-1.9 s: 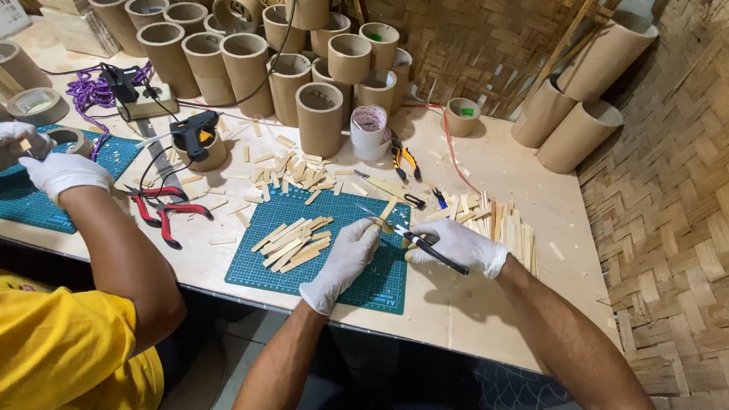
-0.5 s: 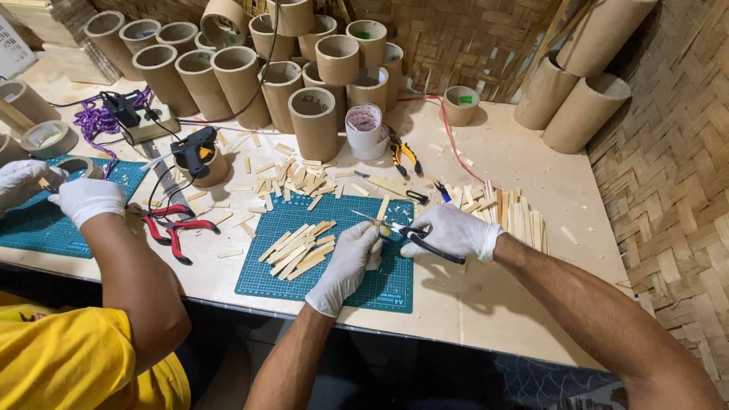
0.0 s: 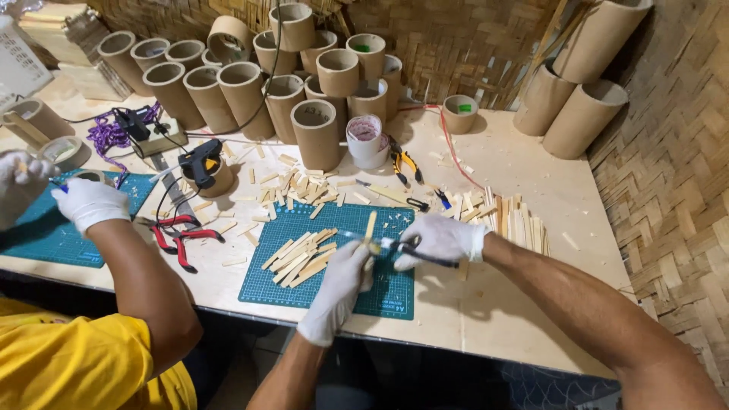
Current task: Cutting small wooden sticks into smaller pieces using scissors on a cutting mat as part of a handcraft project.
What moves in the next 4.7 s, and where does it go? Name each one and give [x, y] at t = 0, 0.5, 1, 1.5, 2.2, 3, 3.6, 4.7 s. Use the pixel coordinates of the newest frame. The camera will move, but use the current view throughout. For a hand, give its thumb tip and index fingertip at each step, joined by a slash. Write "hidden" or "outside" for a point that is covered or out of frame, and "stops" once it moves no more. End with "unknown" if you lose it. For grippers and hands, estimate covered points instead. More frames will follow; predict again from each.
black-handled scissors: [395, 246] [381, 254] [417, 236] [519, 193] [503, 201] [517, 202] [511, 178] [453, 186]
flat wooden craft stick: [370, 229] [356, 240] [320, 238] hidden hidden hidden hidden hidden
flat wooden craft stick: hidden hidden hidden hidden hidden hidden [438, 209] [423, 194]
left hand: [373, 246]/[376, 253] [361, 261]/[364, 259] [333, 247]/[332, 242] [303, 253]/[303, 242] [435, 216]/[432, 202] [448, 209]/[443, 204] [444, 208]/[442, 197] [441, 214]/[431, 195]
right hand: [398, 266]/[404, 260] [383, 275]/[387, 270] [419, 263]/[414, 246] [503, 210]/[511, 190] [503, 218]/[506, 200] [509, 224]/[515, 205] [477, 208]/[484, 190] [426, 210]/[441, 193]

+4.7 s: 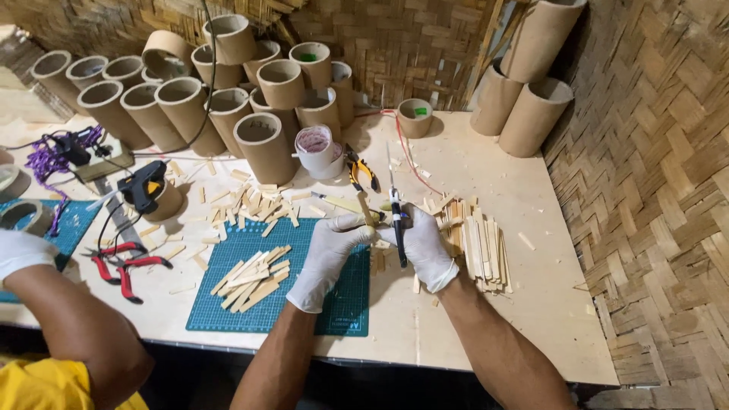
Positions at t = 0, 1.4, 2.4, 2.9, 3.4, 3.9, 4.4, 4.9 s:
black-handled scissors: [395, 203] [349, 242] [342, 251] [369, 232] [389, 249] [375, 268] [371, 264] [368, 264]
flat wooden craft stick: [366, 212] [338, 260] [339, 259] [356, 245] [330, 241] [344, 243] stops
left hand: [384, 232]/[376, 212] [348, 273]/[338, 265] [343, 266]/[336, 264] [354, 260]/[370, 265] [323, 254]/[340, 254] [336, 260]/[349, 261] [335, 263]/[349, 266] [335, 262]/[347, 268]
right hand: [369, 229]/[384, 210] [329, 265]/[331, 234] [335, 273]/[338, 229] [353, 260]/[360, 220] [386, 282]/[384, 252] [371, 292]/[366, 273] [371, 290]/[368, 272] [366, 289]/[367, 269]

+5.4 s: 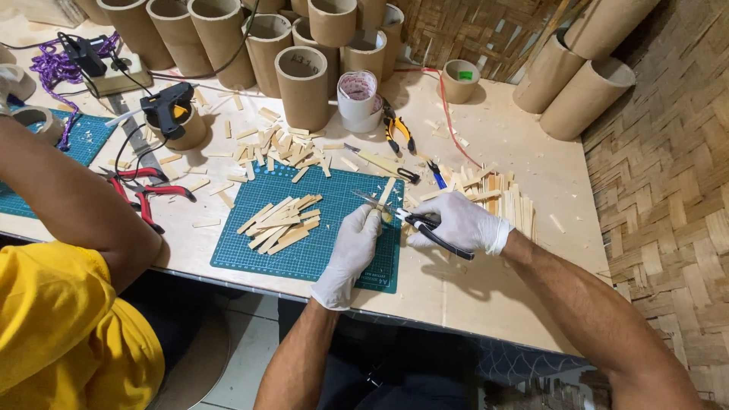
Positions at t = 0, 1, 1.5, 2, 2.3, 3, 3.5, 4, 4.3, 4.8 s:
black-handled scissors: [409, 218] [406, 217] [408, 215] [507, 164] [480, 180] [473, 196] [471, 204] [467, 199] [471, 181] [453, 189]
flat wooden craft stick: [385, 196] [384, 197] [377, 210] [310, 202] hidden hidden hidden hidden hidden hidden
flat wooden craft stick: hidden hidden hidden hidden hidden [441, 203] [441, 226] [435, 228] [434, 207] [367, 201]
left hand: [376, 214]/[389, 217] [378, 213]/[388, 218] [377, 210]/[392, 213] [311, 213]/[308, 202] [279, 210]/[278, 198] [443, 192]/[446, 180] [466, 226]/[450, 220] [452, 238]/[441, 217] [445, 220]/[440, 203] [381, 216]/[369, 202]
right hand: [406, 244]/[406, 226] [402, 242]/[406, 230] [408, 240]/[408, 225] [492, 185]/[503, 170] [481, 197]/[482, 169] [480, 208]/[470, 178] [462, 207]/[465, 175] [460, 198]/[468, 165] [458, 187]/[471, 153] [442, 208]/[450, 165]

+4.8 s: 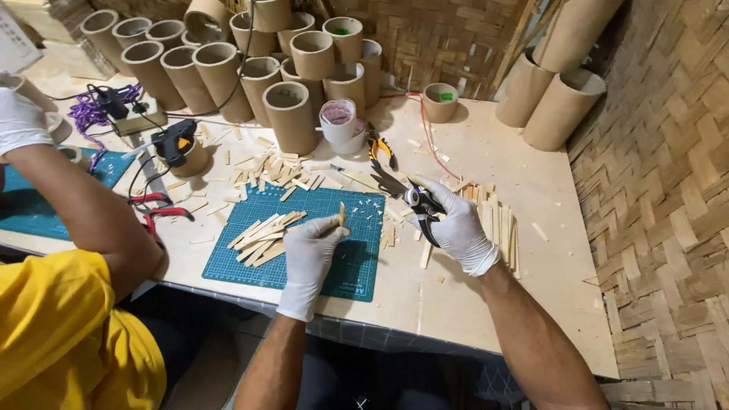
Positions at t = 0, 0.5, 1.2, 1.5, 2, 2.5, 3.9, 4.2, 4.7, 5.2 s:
black-handled scissors: [415, 199] [371, 215] [347, 209] [356, 205] [367, 201] [381, 195] [366, 237] [363, 236] [363, 235] [460, 169]
flat wooden craft stick: [342, 215] [334, 220] [335, 227] [343, 220] [350, 228] [341, 215] [339, 217] [335, 216] [330, 229] [311, 216]
left hand: [355, 229]/[344, 216] [347, 233]/[336, 226] [349, 233]/[342, 230] [350, 234]/[346, 230] [353, 237]/[361, 224] [341, 228]/[346, 222] [340, 236]/[342, 238] [339, 234]/[340, 236] [337, 232]/[343, 226] [314, 218]/[322, 211]
right hand: [407, 218]/[410, 177] [358, 243]/[366, 205] [332, 233]/[342, 196] [340, 228]/[350, 192] [345, 224]/[358, 202] [357, 215]/[364, 196] [362, 264]/[365, 245] [361, 263]/[367, 248] [360, 259]/[366, 250] [453, 188]/[459, 174]

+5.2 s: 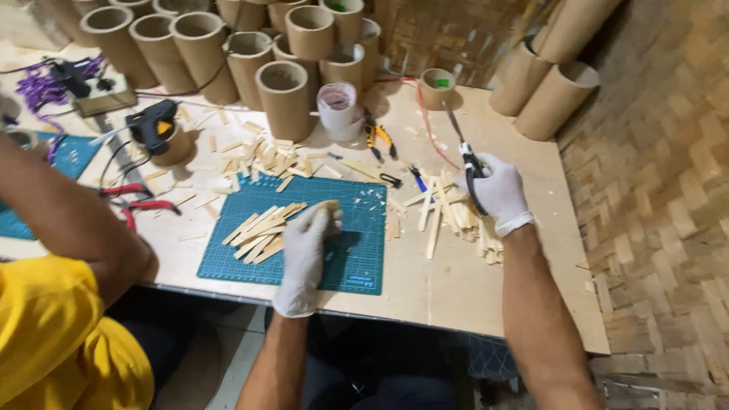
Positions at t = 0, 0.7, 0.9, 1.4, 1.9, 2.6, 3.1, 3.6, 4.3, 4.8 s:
black-handled scissors: [467, 156] [448, 172] [430, 173] [434, 159] [425, 155] [416, 174] [389, 184] [386, 189] [384, 189] [379, 190]
flat wooden craft stick: [325, 206] [317, 217] [296, 221] stops
flat wooden craft stick: hidden hidden hidden [420, 170] [414, 170] [397, 183] [370, 199] stops
left hand: [326, 208]/[333, 201] [312, 198]/[318, 192] [365, 210]/[371, 202] [383, 207]/[379, 195] [372, 207]/[368, 194] [370, 207]/[365, 195] [372, 212]/[367, 200] [373, 218]/[367, 206] [373, 217]/[368, 209] [375, 210]/[369, 207]
right hand: [460, 175]/[465, 161] [447, 184]/[453, 171] [428, 185]/[435, 175] [422, 184]/[431, 158] [424, 170]/[432, 150] [384, 188]/[405, 160] [367, 210]/[376, 175] [366, 212]/[374, 179] [366, 214]/[372, 179] [367, 211]/[378, 173]

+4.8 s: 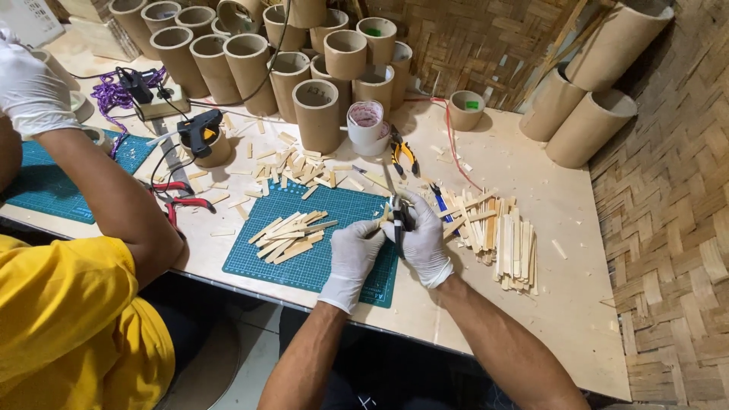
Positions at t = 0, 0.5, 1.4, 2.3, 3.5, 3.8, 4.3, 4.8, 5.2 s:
black-handled scissors: [395, 206] [416, 200] [413, 204] [413, 204] [420, 200] [434, 203] [426, 242] [406, 240] [403, 240]
flat wooden craft stick: [384, 215] [394, 217] [397, 225] [357, 208] [358, 194] [367, 198] [382, 206] [389, 216] [387, 216]
left hand: [392, 225]/[386, 222] [389, 225]/[388, 217] [397, 229]/[406, 225] [365, 205]/[373, 203] [362, 206]/[369, 206] [362, 209]/[376, 215] [374, 219]/[387, 224] [379, 229]/[389, 235] [379, 229]/[387, 238]
right hand: [382, 225]/[396, 189] [390, 211]/[406, 182] [395, 228]/[406, 191] [388, 224]/[397, 207] [397, 219]/[402, 208] [416, 226]/[422, 202] [428, 270]/[423, 242] [400, 266]/[397, 237] [391, 261]/[393, 242]

